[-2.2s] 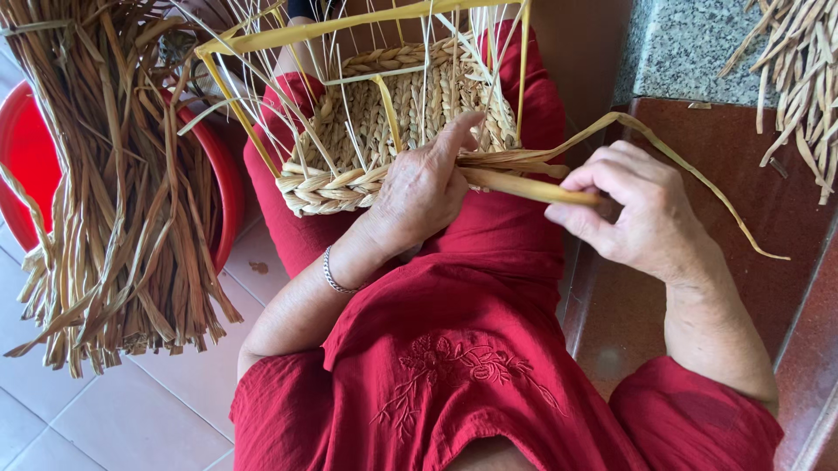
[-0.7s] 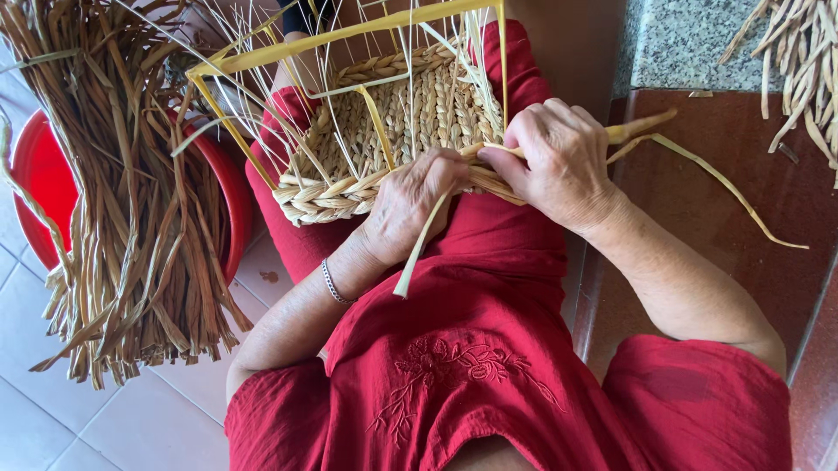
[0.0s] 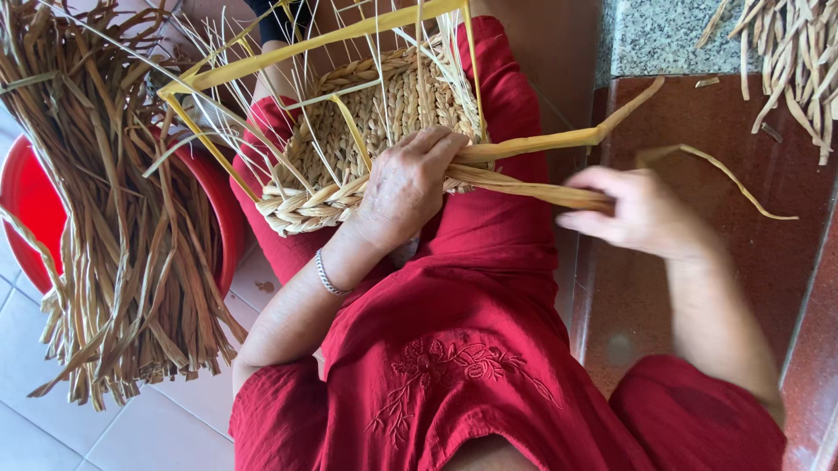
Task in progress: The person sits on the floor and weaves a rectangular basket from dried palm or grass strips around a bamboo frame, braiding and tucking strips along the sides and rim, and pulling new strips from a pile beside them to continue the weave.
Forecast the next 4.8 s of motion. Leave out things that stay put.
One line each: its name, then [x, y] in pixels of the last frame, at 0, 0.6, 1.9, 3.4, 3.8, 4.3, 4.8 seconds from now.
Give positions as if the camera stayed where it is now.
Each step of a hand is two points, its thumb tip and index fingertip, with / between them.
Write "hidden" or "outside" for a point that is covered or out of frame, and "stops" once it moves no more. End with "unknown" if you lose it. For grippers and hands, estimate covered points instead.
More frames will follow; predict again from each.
left hand: [445, 159]/[464, 135] [443, 140]/[420, 109] [243, 209]/[244, 195] [466, 191]/[485, 152] [481, 200]/[487, 148] [450, 227]/[450, 202] [446, 230]/[450, 211]
right hand: [560, 222]/[564, 193] [539, 29]/[547, 33] [579, 82]/[565, 91] [548, 126]/[537, 127] [506, 215]/[521, 201] [498, 176]/[506, 152] [491, 114]/[497, 110]

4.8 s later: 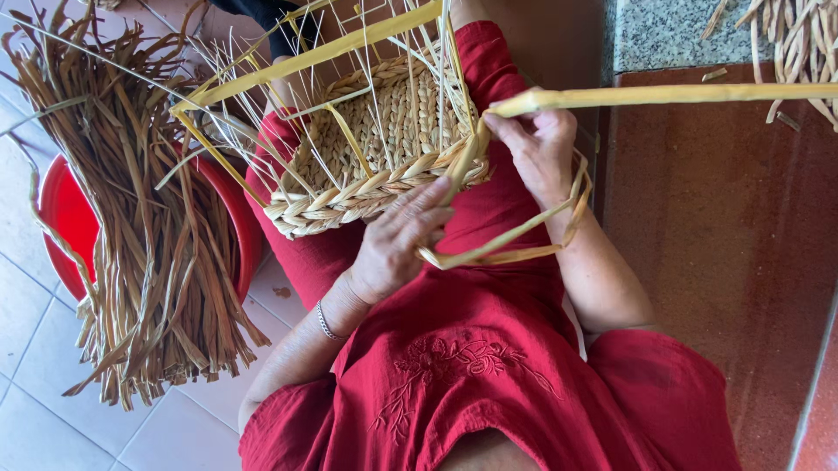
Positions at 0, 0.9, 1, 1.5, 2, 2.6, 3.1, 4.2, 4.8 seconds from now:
left hand: [445, 229]/[448, 210] [443, 153]/[396, 81] [431, 197]/[402, 126] [341, 221]/[333, 215] [409, 279]/[414, 259] [439, 149]/[431, 149] [405, 151]/[418, 99] [275, 234]/[244, 233] [430, 254]/[401, 206]
right hand: [489, 115]/[495, 111] [484, 120]/[473, 102] [495, 136]/[490, 100] [477, 159]/[462, 140] [464, 126]/[463, 115] [464, 130]/[469, 101] [446, 158]/[448, 146] [447, 126]/[452, 123] [456, 106]/[441, 110]

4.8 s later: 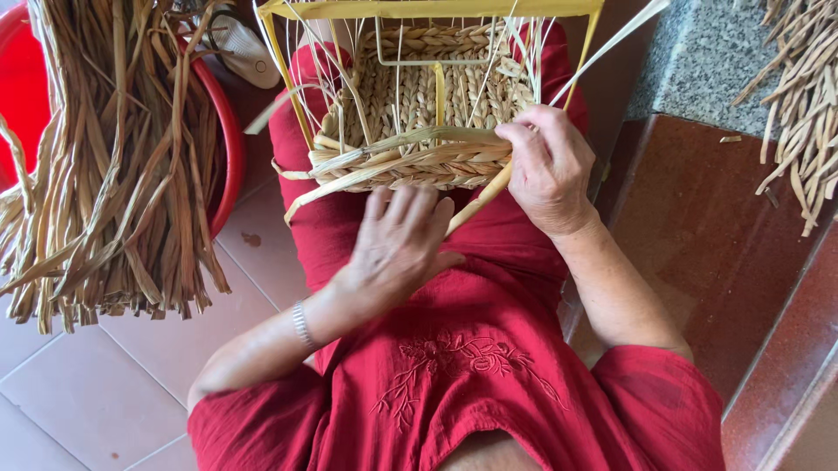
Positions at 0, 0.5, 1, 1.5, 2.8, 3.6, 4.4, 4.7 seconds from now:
left hand: [451, 257]/[440, 205] [423, 176]/[424, 149] [511, 149]/[485, 141] [436, 178]/[446, 141] [437, 210]/[455, 186] [463, 200]/[467, 182] [369, 198]/[358, 191] [233, 182]/[228, 169]
right hand: [519, 126]/[508, 126] [497, 158]/[499, 139] [512, 160]/[516, 149] [499, 163]/[490, 152] [481, 148]/[487, 139] [471, 127]/[483, 103] [465, 124]/[477, 130] [609, 110]/[605, 109]

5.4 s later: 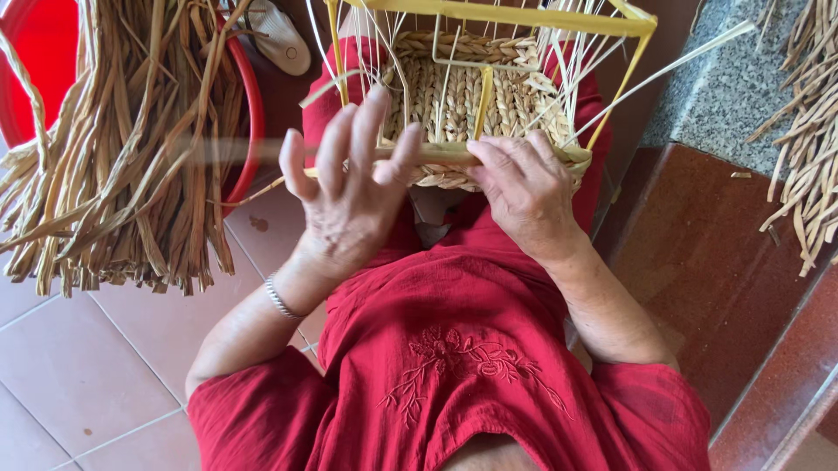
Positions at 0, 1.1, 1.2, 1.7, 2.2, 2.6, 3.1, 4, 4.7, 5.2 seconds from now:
left hand: [393, 162]/[404, 137] [432, 124]/[440, 104] [433, 130]/[443, 99] [433, 153]/[437, 134] [378, 180]/[387, 197] [225, 149]/[265, 133] [482, 34]/outside [498, 6]/[496, 1] outside/[432, 2] [430, 12]/outside
right hand: [473, 169]/[474, 144] [487, 122]/[494, 95] [480, 130]/[482, 117] [520, 135]/[517, 124] [497, 36]/[504, 7] [566, 34]/[555, 21] outside/[580, 5] [524, 3]/[514, 10] outside outside

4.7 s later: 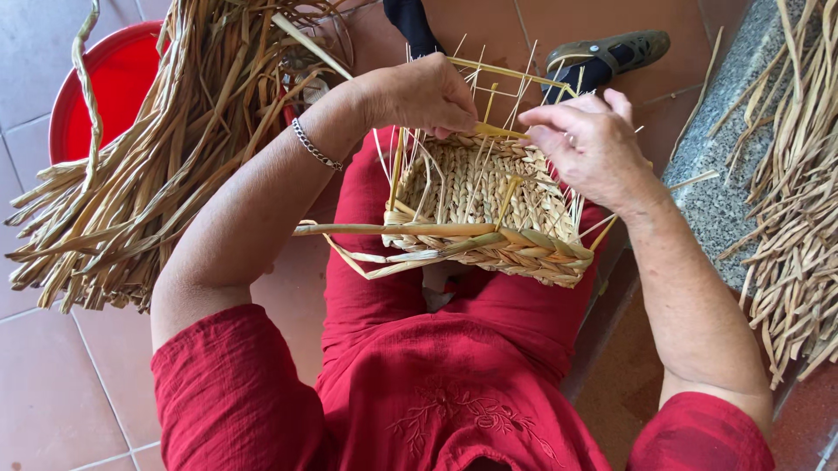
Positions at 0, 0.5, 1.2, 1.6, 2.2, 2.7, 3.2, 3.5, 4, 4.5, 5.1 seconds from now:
left hand: [470, 126]/[470, 130] [470, 141]/[472, 125] [468, 244]/[467, 215] [414, 271]/[420, 256] [472, 225]/[476, 217] [463, 242]/[454, 224] [429, 249]/[448, 211] [402, 238]/[396, 209] [388, 281]/[376, 250] [405, 239]/[399, 224] [442, 266]/[448, 253]
right hand: [531, 137]/[527, 126] [505, 130]/[514, 138] [519, 133]/[523, 114] [497, 257]/[490, 231] [494, 235]/[501, 225] [496, 219]/[502, 208] [477, 243]/[474, 242] [476, 232]/[485, 233] [483, 202]/[471, 200] [472, 229]/[470, 220] [464, 222]/[463, 218]

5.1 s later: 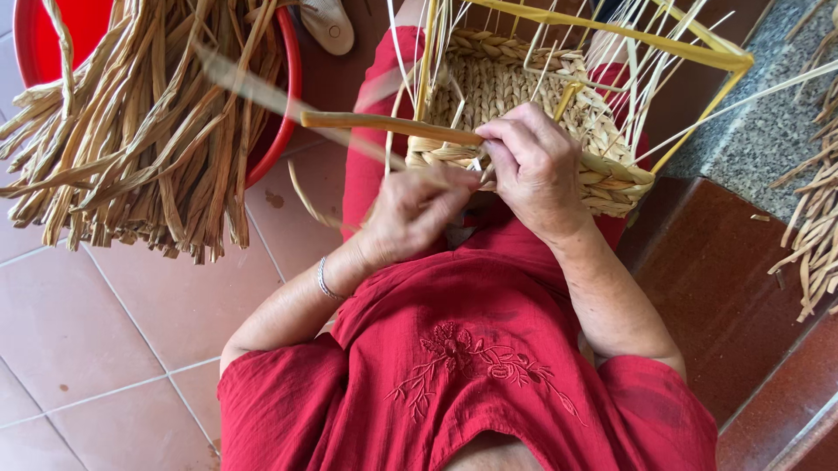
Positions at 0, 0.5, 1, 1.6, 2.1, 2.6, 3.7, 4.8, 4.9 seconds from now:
long pale dried strip: hidden hidden hidden hidden hidden hidden [72, 150] [282, 85] [283, 84]
left hand: [463, 190]/[470, 175] [410, 140]/[398, 139] [421, 200]/[420, 196] [441, 185]/[450, 160] [472, 116]/[460, 93] [402, 150]/[412, 107] [119, 137]/[100, 118] [442, 140]/[448, 108] [445, 136]/[448, 102]
right hand: [490, 138]/[489, 133] [483, 128]/[500, 138] [480, 121]/[465, 118] [474, 136]/[486, 124] [485, 132]/[492, 127] [466, 128]/[466, 122] [471, 94]/[478, 81] [473, 149]/[476, 147] [472, 150]/[479, 148]

